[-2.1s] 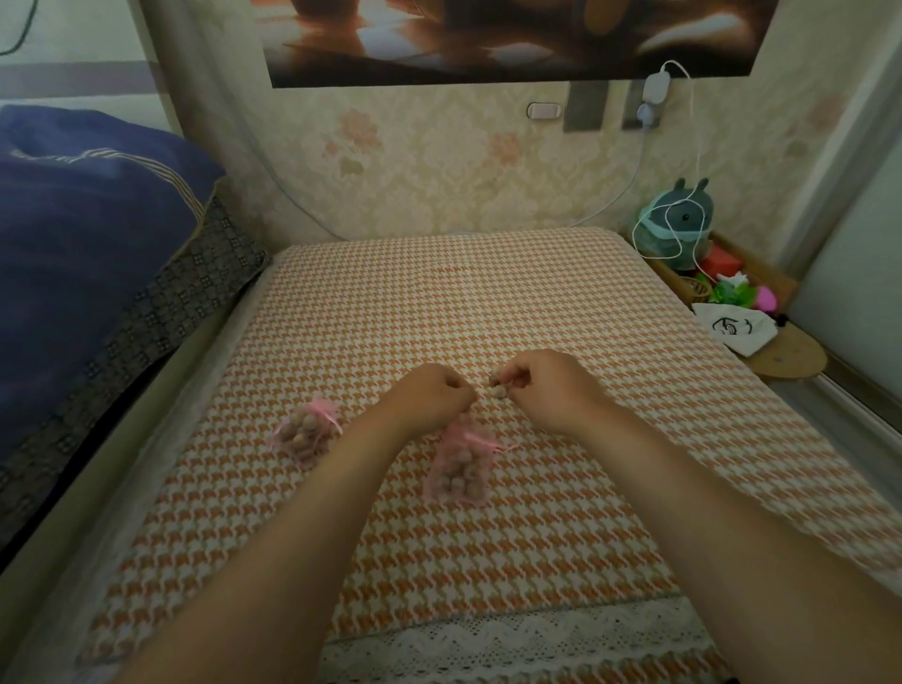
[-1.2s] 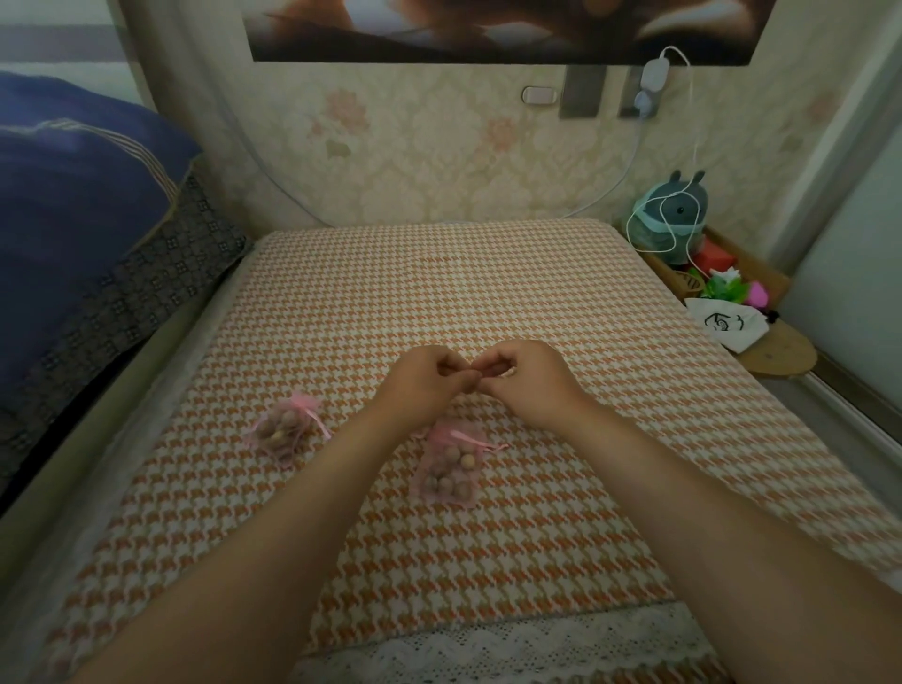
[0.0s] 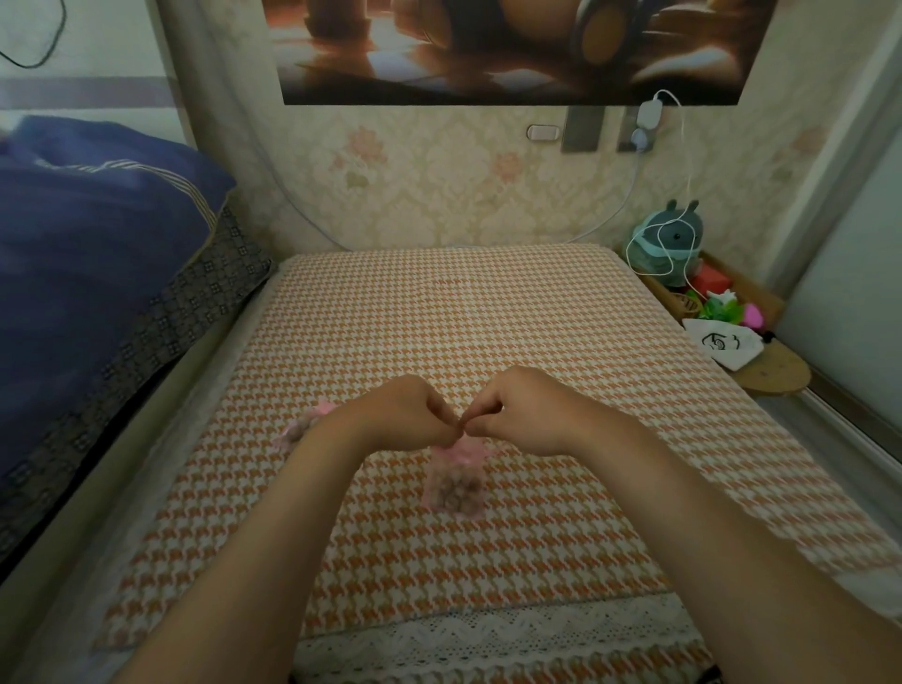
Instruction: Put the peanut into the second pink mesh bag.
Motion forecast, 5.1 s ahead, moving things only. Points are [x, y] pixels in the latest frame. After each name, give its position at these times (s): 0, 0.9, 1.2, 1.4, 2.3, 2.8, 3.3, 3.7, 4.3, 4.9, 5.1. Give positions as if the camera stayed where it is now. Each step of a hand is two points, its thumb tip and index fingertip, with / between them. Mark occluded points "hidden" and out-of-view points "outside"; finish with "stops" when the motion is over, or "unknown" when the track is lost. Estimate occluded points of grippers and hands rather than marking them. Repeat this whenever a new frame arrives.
pink mesh drawstring bag: [457, 477] [457, 463] [456, 466] [456, 466] [456, 466] [454, 465] [469, 452] [468, 452] [462, 460] [467, 473] [472, 470]
peanut: hidden [492, 385] [492, 386] [490, 381] [482, 383] [470, 410] [472, 398] hidden hidden hidden hidden
left hand: [457, 436]/[462, 437] [468, 408]/[474, 415] [477, 384]/[479, 372] [481, 387]/[486, 382] [478, 374]/[478, 387] [460, 421]/[459, 427] [461, 399]/[457, 417] [467, 398]/[457, 416] [464, 415]/[470, 422] [460, 419]/[470, 428] [469, 412]/[483, 423]
right hand: [461, 424]/[454, 427] [488, 427]/[478, 411] [503, 381]/[494, 377] [500, 380]/[485, 375] [479, 386]/[476, 383] [475, 408]/[465, 404] [474, 399]/[463, 393] [468, 416]/[461, 421] [464, 438]/[458, 436] [476, 438]/[476, 445] [484, 439]/[484, 444]

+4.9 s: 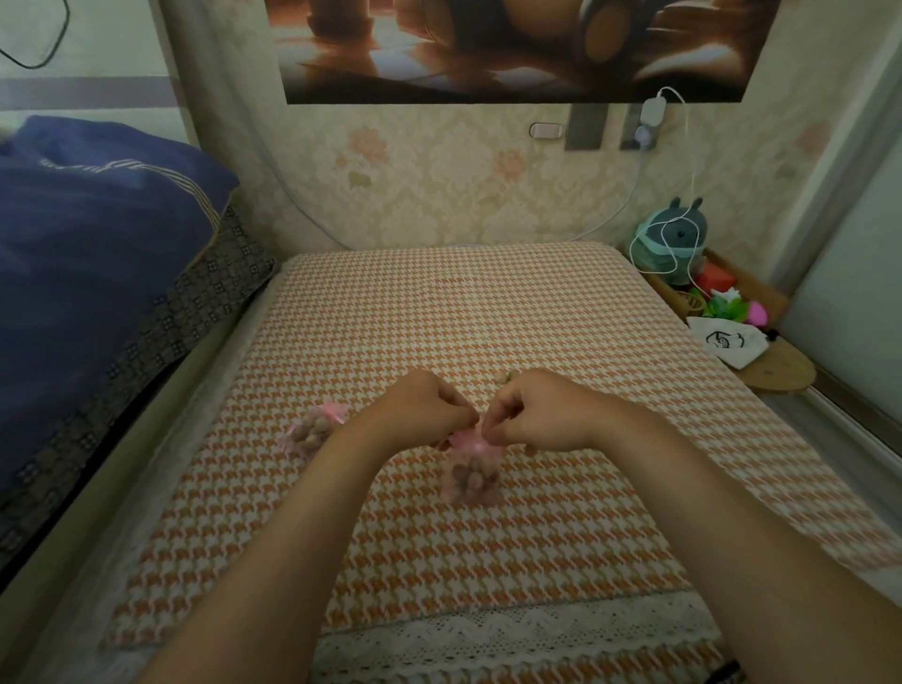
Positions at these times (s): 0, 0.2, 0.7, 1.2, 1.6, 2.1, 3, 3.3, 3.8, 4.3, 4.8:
pink mesh drawstring bag: [472, 471] [477, 469] [476, 463] [476, 468] [476, 468] [474, 464] [472, 434] [468, 434] [470, 429] stops
peanut: hidden [501, 379] [501, 379] [496, 388] [494, 398] [493, 410] hidden hidden hidden hidden hidden
peanut: hidden hidden hidden hidden hidden hidden hidden hidden hidden [553, 383] [510, 360]
left hand: [465, 418]/[475, 426] [474, 410]/[488, 422] [482, 397]/[491, 420] [493, 397]/[491, 394] [488, 399]/[488, 391] [472, 427]/[475, 431] [469, 392]/[475, 410] [461, 393]/[470, 405] [464, 385]/[464, 403] [473, 380]/[495, 388] [469, 389]/[492, 384]
right hand: [481, 437]/[481, 443] [489, 438]/[490, 442] [508, 421]/[495, 415] [503, 391]/[493, 386] [494, 408]/[489, 394] [490, 412]/[489, 408] [483, 396]/[469, 393] [479, 416]/[463, 364] [501, 374]/[484, 345] [566, 390]/[549, 370] [508, 365]/[509, 357]

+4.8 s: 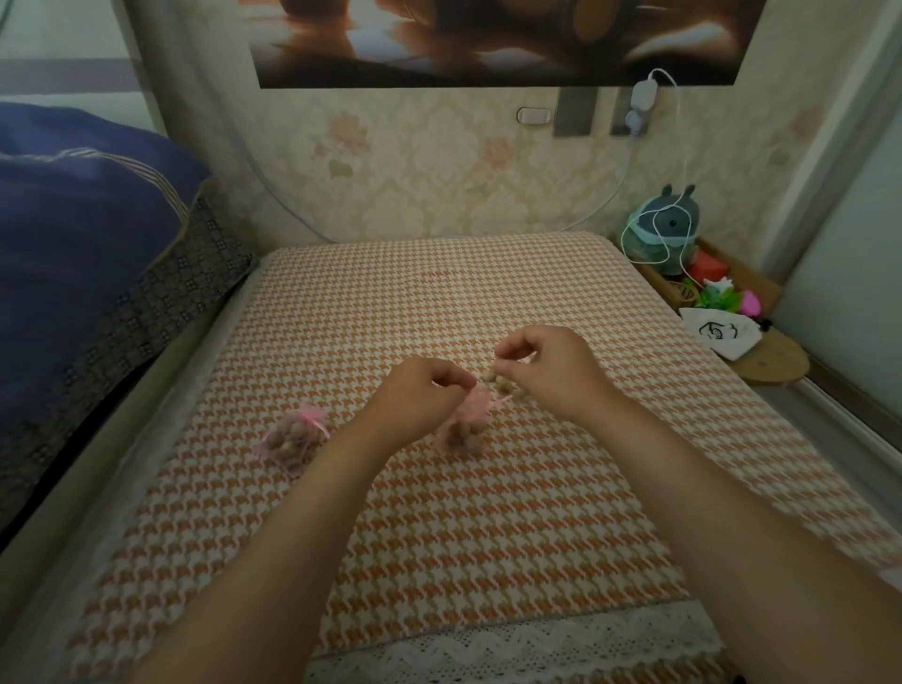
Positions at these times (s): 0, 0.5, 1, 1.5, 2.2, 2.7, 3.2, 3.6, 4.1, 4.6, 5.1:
left hand: [454, 389]/[479, 384] [441, 393]/[470, 392] [443, 394]/[457, 396] [439, 393]/[453, 398] [452, 394]/[461, 385] stops
right hand: [495, 363]/[496, 354] [451, 383]/[447, 391] [470, 381]/[458, 378] [501, 386]/[502, 382] [452, 391]/[453, 383] [486, 366]/[482, 360] [488, 378]/[475, 368] [497, 396]/[479, 392] [470, 369]/[469, 361] [470, 401]/[456, 392] [527, 402]/[519, 387]

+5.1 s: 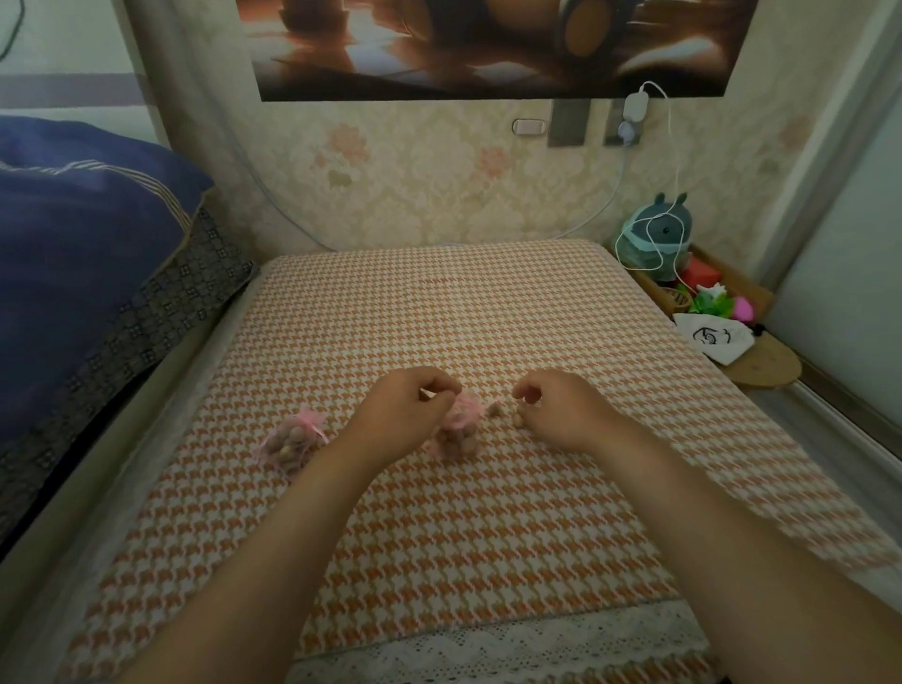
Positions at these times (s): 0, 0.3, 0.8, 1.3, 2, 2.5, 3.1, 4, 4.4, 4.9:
peanut: [493, 409] [496, 407] [477, 365] hidden hidden hidden hidden hidden hidden hidden
peanut: hidden hidden hidden hidden [506, 421] [506, 421] [506, 421] [506, 421] [481, 369] [454, 392]
right hand: [522, 407]/[513, 392] [487, 403]/[487, 394] [472, 369]/[474, 365] [475, 372]/[468, 373] [521, 398]/[507, 391] [445, 403]/[452, 395] [463, 392]/[462, 413] [513, 420]/[498, 405] [476, 371]/[477, 368] [456, 392]/[445, 381]

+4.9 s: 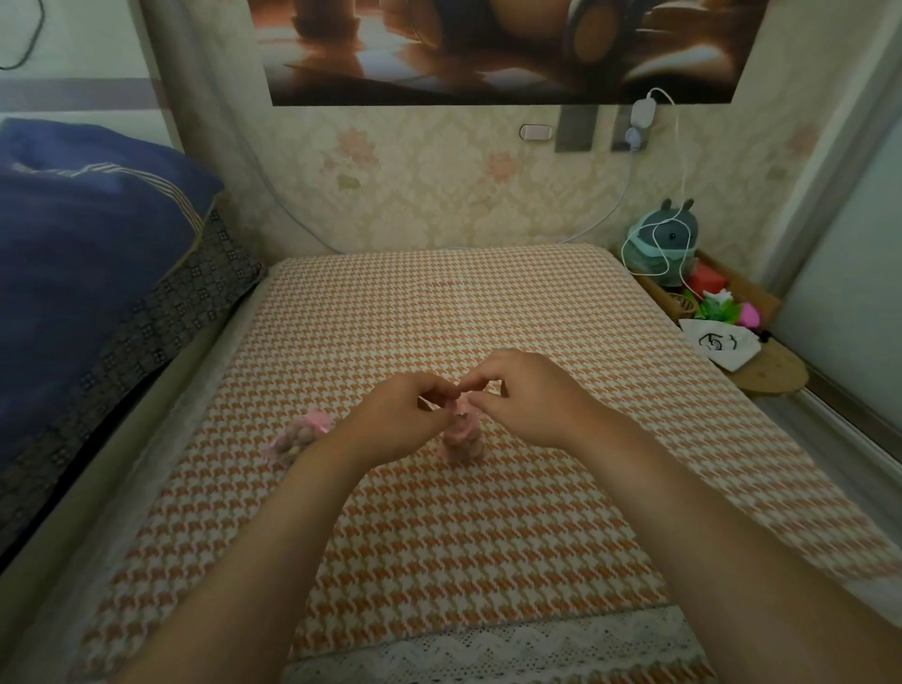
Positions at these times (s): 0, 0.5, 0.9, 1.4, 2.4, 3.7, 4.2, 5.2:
left hand: [458, 407]/[464, 395] [451, 419]/[457, 391] [443, 407]/[454, 411] [442, 422]/[445, 388] [467, 442]/[467, 411] [412, 401]/[416, 418] [408, 404]/[417, 420] [470, 428]/[459, 401]
right hand: [465, 395]/[453, 384] [476, 403]/[463, 393] [460, 420]/[451, 420] [459, 424]/[438, 418] [469, 424]/[445, 426] [506, 402]/[502, 412] [512, 401]/[509, 413] [456, 410]/[459, 403]

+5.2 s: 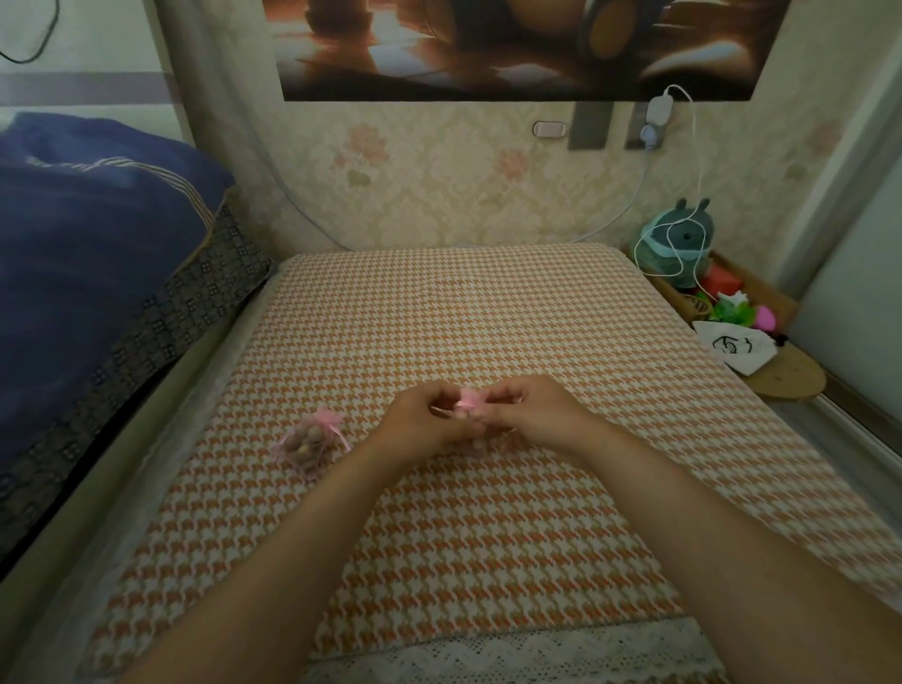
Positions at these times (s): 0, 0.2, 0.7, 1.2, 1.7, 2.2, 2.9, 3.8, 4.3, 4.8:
pink mesh drawstring bag: [474, 427] [478, 437] [481, 443] [475, 435] [466, 447] [481, 462] [474, 461] [463, 458] stops
left hand: [481, 430]/[470, 402] [480, 427]/[479, 419] [469, 445]/[469, 422] [434, 413]/[439, 432] [440, 398]/[447, 418] [481, 413]/[492, 441] [464, 428]/[467, 431] [439, 439]/[446, 439] [422, 410]/[413, 451] [437, 438]/[423, 472]
right hand: [467, 412]/[470, 404] [479, 413]/[481, 411] [502, 425]/[490, 423] [519, 416]/[518, 424] [529, 415]/[517, 409] [470, 409]/[469, 402] [464, 422]/[470, 431] [478, 430]/[478, 441] [482, 434]/[477, 439] [479, 417]/[475, 425]

